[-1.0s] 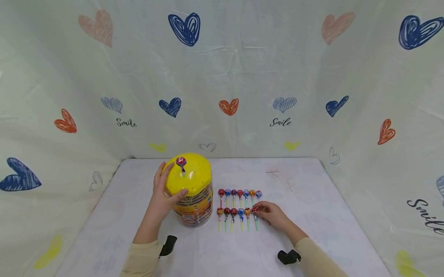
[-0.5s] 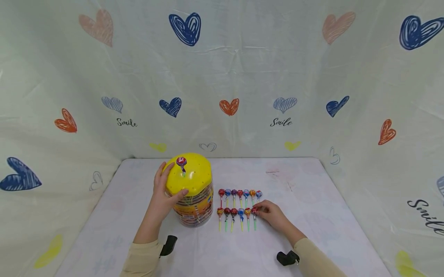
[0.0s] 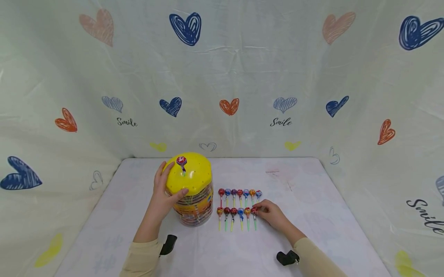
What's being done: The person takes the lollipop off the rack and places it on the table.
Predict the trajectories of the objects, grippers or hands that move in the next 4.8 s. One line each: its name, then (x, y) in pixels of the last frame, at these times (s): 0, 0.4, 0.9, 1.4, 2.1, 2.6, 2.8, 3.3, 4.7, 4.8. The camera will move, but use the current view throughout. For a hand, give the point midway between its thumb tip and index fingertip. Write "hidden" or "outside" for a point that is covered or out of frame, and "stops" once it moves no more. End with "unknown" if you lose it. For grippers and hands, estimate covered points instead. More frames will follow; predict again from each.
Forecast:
purple-pink wrapped lollipop: (182, 162) (182, 162) (182, 162) (182, 162) (182, 162) (181, 162) (181, 162) (182, 159) (235, 186) (238, 188)
right hand: (252, 212) (252, 209) (241, 188) (218, 175) (190, 164) (180, 162) (179, 162) (180, 159) (233, 187) (237, 190)

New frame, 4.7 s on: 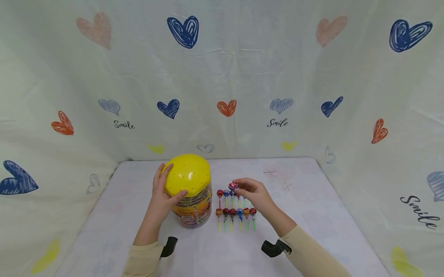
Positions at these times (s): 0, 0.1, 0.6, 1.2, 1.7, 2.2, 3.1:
purple-pink wrapped lollipop: (233, 187) (237, 189) (251, 203) (262, 210) stops
right hand: (231, 188) (236, 190) (250, 203) (261, 210) (260, 212) stops

